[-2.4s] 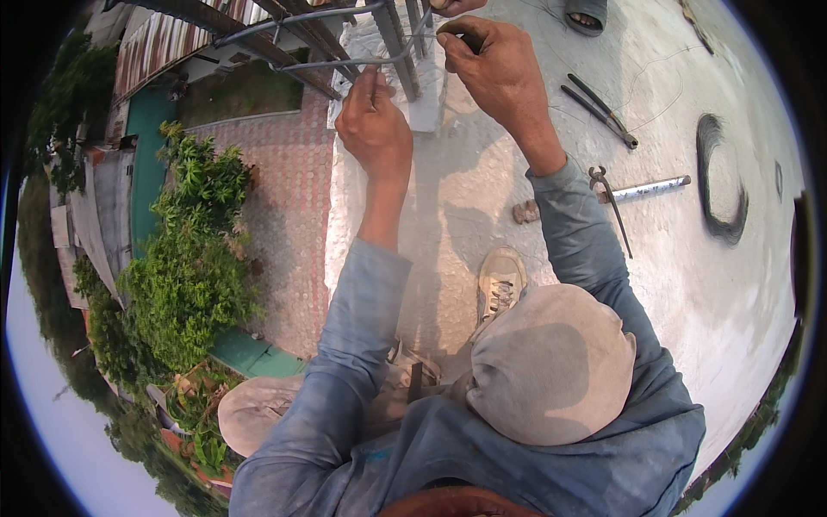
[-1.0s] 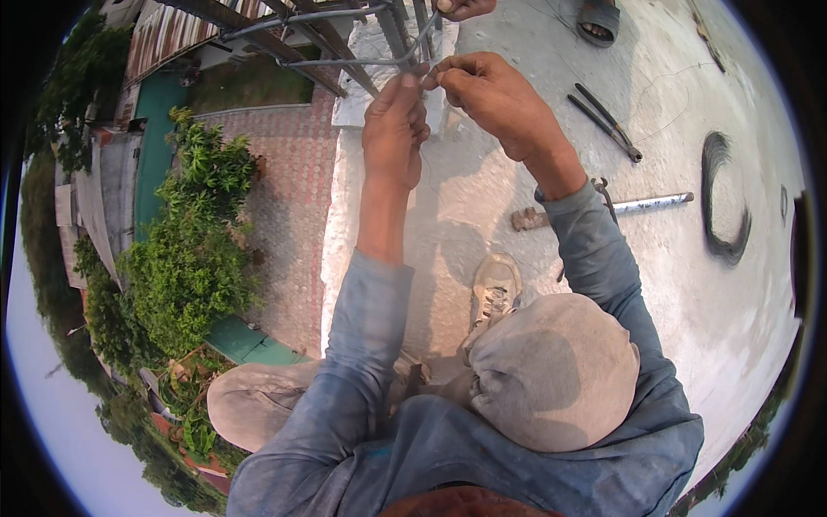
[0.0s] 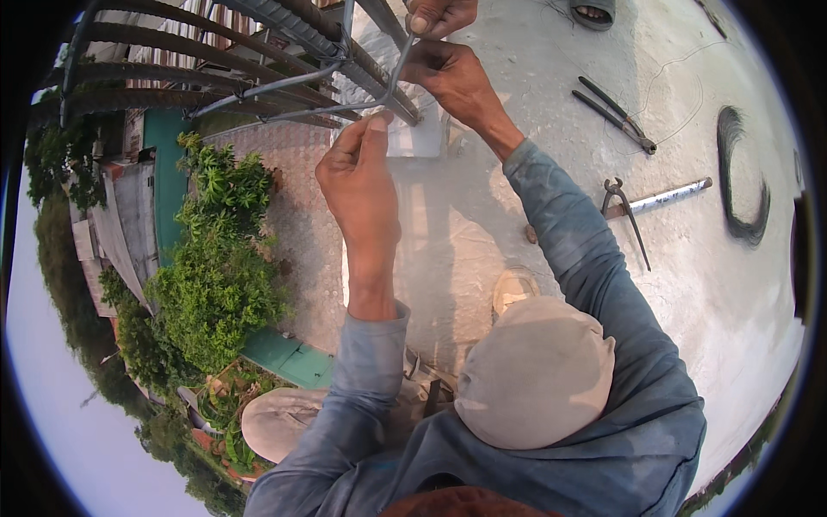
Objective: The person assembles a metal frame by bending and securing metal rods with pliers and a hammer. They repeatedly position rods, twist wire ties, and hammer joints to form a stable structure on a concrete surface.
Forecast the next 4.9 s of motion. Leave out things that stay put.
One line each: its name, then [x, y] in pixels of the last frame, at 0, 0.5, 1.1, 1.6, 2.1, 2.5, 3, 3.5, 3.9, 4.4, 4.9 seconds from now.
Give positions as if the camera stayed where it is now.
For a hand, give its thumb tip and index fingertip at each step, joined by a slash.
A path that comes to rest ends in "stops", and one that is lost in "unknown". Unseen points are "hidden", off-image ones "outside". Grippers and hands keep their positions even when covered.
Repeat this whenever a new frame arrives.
long-handled steel pincers: [623, 211] [623, 211] [623, 211] [623, 211] [623, 211] [623, 211] [623, 211] [623, 211] [623, 211] [605, 193] [565, 177]
thin tie wire: [392, 103] [396, 87] [388, 86] [366, 98] [391, 92] [398, 86] [392, 99] [406, 84] stops
left hand: [377, 123]/[383, 117] [399, 107]/[409, 102] [379, 100]/[357, 61] [382, 109]/[369, 80] [384, 118]/[387, 104] [383, 105]/[399, 91] [377, 136]/[413, 142] [386, 94]/[419, 62] [415, 89]/[421, 94] [393, 96]/[423, 84] [411, 89]/[432, 93]
right hand: [401, 74]/[405, 68] [386, 62]/[405, 57] [380, 60]/[357, 65] [354, 111]/[374, 90] [412, 81]/[402, 78] [423, 98]/[411, 92] [400, 84]/[411, 99] [627, 183]/[630, 173] [597, 234]/[645, 208] [594, 205]/[586, 199] [573, 208]/[564, 193]

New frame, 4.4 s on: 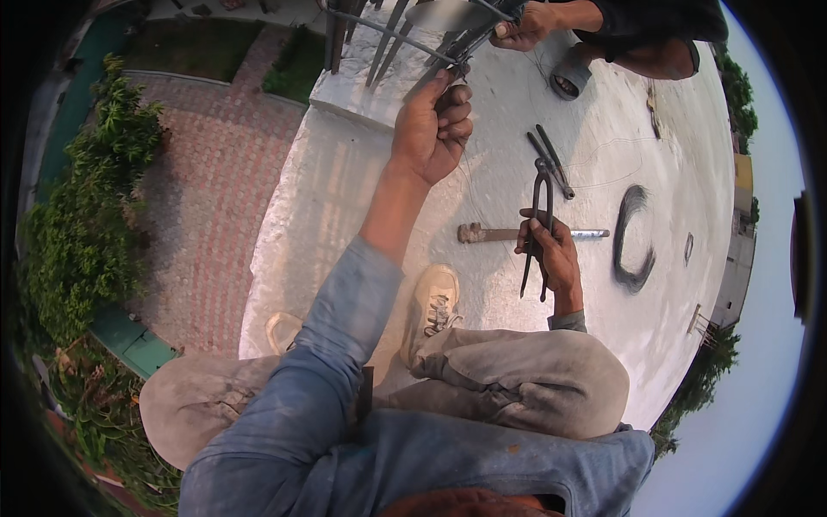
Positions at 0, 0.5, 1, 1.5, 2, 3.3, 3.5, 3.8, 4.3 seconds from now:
long-handled steel pincers: [540, 217] [514, 195] [504, 116] [509, 131] [501, 100] [498, 121] [499, 125] [501, 120] [504, 105]
thin tie wire: [460, 72] [456, 69] [465, 75] [469, 93] [452, 71] [460, 71] stops
left hand: [442, 72]/[466, 77] [457, 76]/[464, 87] [463, 89]/[466, 90] [481, 96]/[483, 109] [498, 65]/[514, 97] [512, 84]/[509, 95] [506, 78]/[506, 89] [510, 83]/[503, 81] [514, 71]/[509, 78]
right hand: [534, 223]/[523, 218] [519, 220]/[512, 208] [530, 159]/[516, 119] [496, 147]/[497, 160] [522, 133]/[533, 108] [522, 151]/[518, 133] [527, 176]/[518, 148] [533, 174]/[536, 129] [526, 138]/[533, 130]

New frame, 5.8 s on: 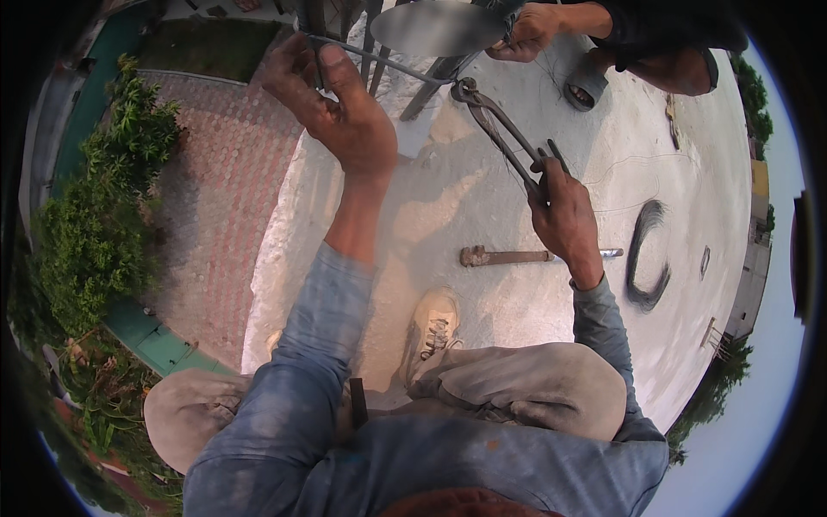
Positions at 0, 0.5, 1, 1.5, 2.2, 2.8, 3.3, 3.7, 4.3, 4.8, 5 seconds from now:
long-handled steel pincers: [504, 133] [509, 128] [490, 139] [492, 134] [454, 168] [435, 183] [434, 186] [416, 183] [410, 189] [393, 189] [370, 182]
thin tie wire: [488, 129] [496, 129] [472, 142] [480, 143] [452, 146] [455, 166] [455, 170] [437, 176] hidden hidden hidden
left hand: [330, 60]/[332, 40] outside [408, 33]/outside [396, 41]/outside [354, 52]/outside [376, 46]/outside [377, 25]/outside [336, 64]/[361, 61] [460, 126]/[440, 150] [436, 122]/[420, 156] [429, 124]/[406, 146]
right hand: [533, 188]/[539, 167] [548, 173]/[551, 140] [535, 196]/[542, 148] [528, 154]/[531, 141] [449, 212]/[440, 236] [413, 212]/[410, 239] [410, 209]/[401, 228] [388, 200]/[378, 213] [381, 210]/[364, 215] [370, 226]/[374, 226] [331, 217]/[347, 214]

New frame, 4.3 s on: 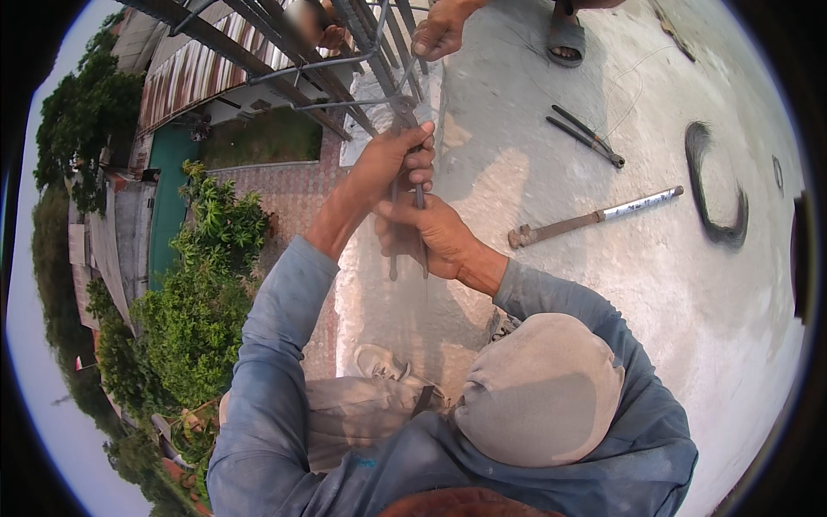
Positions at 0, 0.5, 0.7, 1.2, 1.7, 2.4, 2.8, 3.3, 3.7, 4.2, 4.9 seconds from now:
long-handled steel pincers: [407, 181] [408, 190] [386, 190] [433, 186] [448, 162] [466, 195] [463, 205] [450, 208] [448, 236] [453, 211] [488, 221]
thin tie wire: hidden hidden hidden hidden hidden [446, 156] [443, 164] [426, 167] [409, 202] [393, 173] [393, 164]
left hand: [427, 121]/[423, 145] [420, 128]/[421, 158] [414, 132]/[403, 154] [425, 100]/[434, 125] [448, 111]/[454, 130] [451, 164]/[459, 174] [436, 173]/[443, 182] [413, 175]/[419, 178] [390, 208]/[395, 206] [374, 186]/[382, 206] [377, 168]/[402, 180]
right hand: [387, 202]/[379, 211] [398, 223]/[406, 224] [364, 223]/[379, 220] [424, 215]/[421, 223] [452, 205]/[450, 226] [478, 227]/[459, 225] [481, 238]/[462, 223] [485, 243]/[462, 226] [497, 283]/[472, 262] [478, 282]/[479, 282] [404, 179]/[394, 129]

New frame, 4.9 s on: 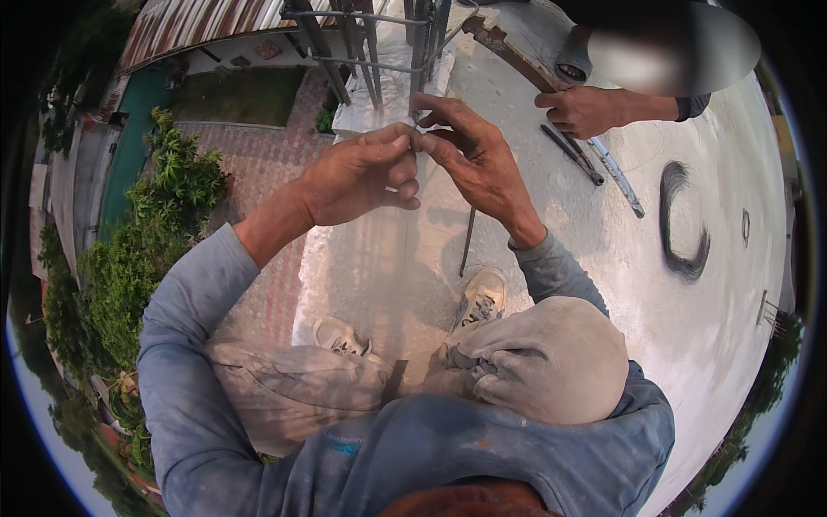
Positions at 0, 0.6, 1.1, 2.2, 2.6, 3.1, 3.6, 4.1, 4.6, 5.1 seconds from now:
thin tie wire: [415, 133] [373, 147] [408, 137] [403, 192] [406, 216] [400, 231] [414, 225] [398, 79] [403, 59] [401, 66]
left hand: [400, 133]/[420, 151] [343, 107]/[355, 106] [377, 132]/[391, 135] [399, 210]/[403, 226] [385, 224]/[388, 218] [376, 231]/[379, 224] [391, 215]/[410, 211] [360, 68]/[377, 59] [383, 38]/[407, 44] [380, 51]/[388, 48]
right hand: [424, 150]/[422, 101] [415, 212]/[393, 181] [414, 159]/[411, 166] [424, 197]/[397, 177] [411, 227]/[416, 225] [408, 230]/[409, 251] [417, 233]/[416, 248] [423, 92]/[425, 103] [423, 62]/[432, 57] [417, 64]/[423, 65]

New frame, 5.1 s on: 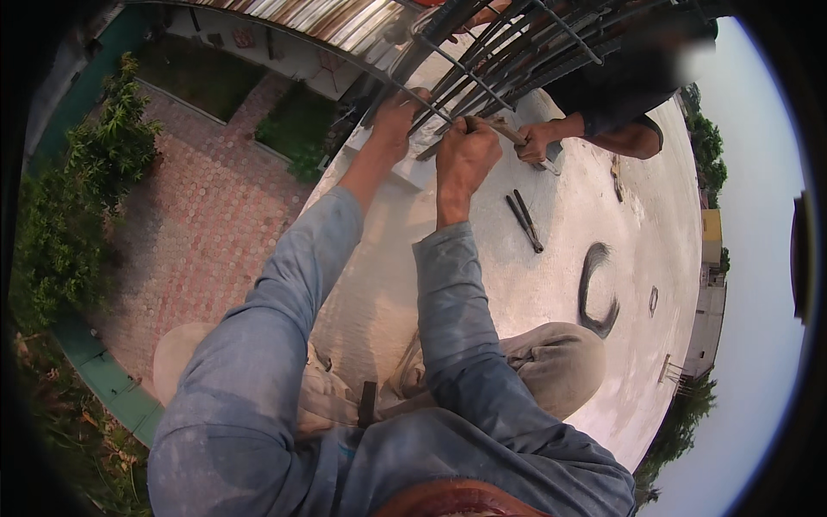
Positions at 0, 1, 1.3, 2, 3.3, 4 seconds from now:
thin tie wire: [439, 112] [424, 113] [412, 116] [406, 106] [416, 107] [420, 113]
left hand: [423, 91]/[425, 90] [394, 99]/[392, 94] [391, 101]/[388, 100] [392, 106]/[393, 104] [410, 97]/[406, 105] [417, 107]/[414, 117]
right hand: [464, 120]/[464, 121] [449, 124]/[457, 116] [439, 115]/[434, 114] [426, 113]/[424, 116] [392, 128]/[414, 111] [474, 200]/[459, 191]

